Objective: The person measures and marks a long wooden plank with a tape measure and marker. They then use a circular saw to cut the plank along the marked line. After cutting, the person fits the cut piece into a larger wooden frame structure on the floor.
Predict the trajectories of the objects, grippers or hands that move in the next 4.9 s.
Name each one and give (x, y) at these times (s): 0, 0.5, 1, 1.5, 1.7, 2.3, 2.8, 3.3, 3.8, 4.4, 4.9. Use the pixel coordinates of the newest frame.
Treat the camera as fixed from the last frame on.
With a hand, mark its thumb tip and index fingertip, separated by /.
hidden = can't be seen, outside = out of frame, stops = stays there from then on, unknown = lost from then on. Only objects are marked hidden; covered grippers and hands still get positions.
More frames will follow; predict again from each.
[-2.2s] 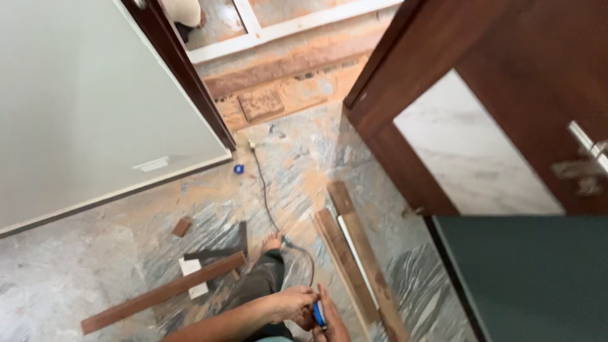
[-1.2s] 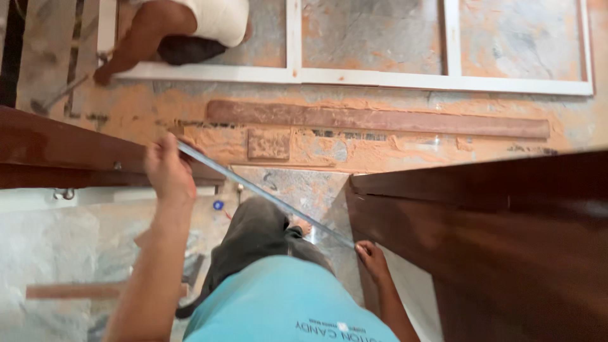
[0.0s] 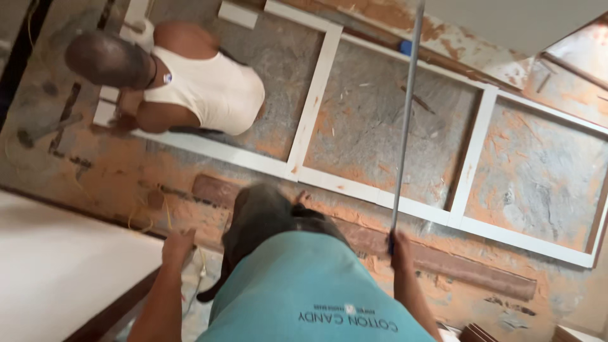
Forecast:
blue tape measure: (392, 243) (390, 100) (383, 30) (350, 5) outside (344, 19) (312, 1) outside (324, 12) (329, 10) (321, 14)
left hand: (197, 227)/(190, 230) (227, 111)/(221, 122) outside outside (271, 8)/(267, 7) (266, 4)/(261, 4) outside/(265, 2) outside outside (242, 16)/(239, 22) (256, 3)/(255, 14)
right hand: (394, 225)/(390, 226) (390, 83)/(388, 88) (378, 19)/(376, 27) (347, 1)/(349, 9) outside/(343, 3) (340, 17)/(343, 24) (316, 11)/(320, 17) (322, 6)/(325, 11) (320, 12)/(324, 15) (325, 10)/(329, 13) (316, 14)/(319, 17)

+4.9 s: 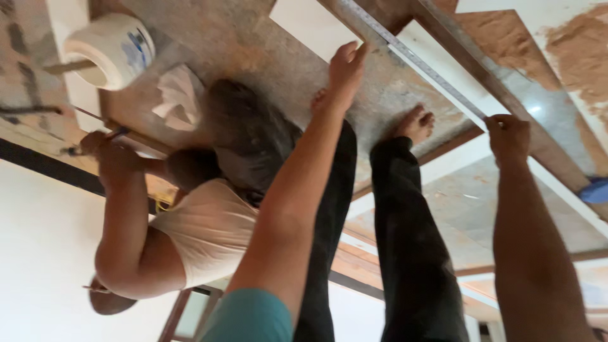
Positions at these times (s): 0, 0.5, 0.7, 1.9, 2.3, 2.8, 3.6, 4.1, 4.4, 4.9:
blue tape measure: (495, 125) (494, 118) (491, 116) (488, 111) (488, 108) (484, 109) (485, 105) stops
left hand: (367, 44)/(357, 41) outside/(356, 6) (352, 2)/(352, 6) (348, 6)/(348, 8) (340, 4)/(337, 9) unknown
right hand: (485, 119)/(489, 121) (484, 114)/(487, 114) (483, 115)/(484, 114) (481, 110)/(484, 110) (480, 107)/(482, 107) (478, 107)/(480, 106) (479, 112)/(479, 108) (480, 113)/(479, 108) (478, 110)/(480, 108) (476, 106)/(478, 105)

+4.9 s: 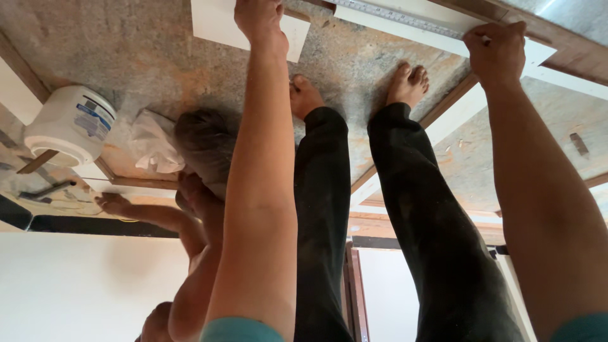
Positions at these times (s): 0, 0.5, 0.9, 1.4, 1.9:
blue tape measure: (478, 40) (478, 40) (476, 98) (483, 202) (511, 286)
left hand: outside outside (291, 31)/(291, 25) (391, 19)/outside (321, 183)/(279, 150)
right hand: (470, 41)/(473, 38) (469, 42)/(473, 37) (470, 98)/(474, 101) (479, 202)/(477, 200) (500, 279)/(499, 271)

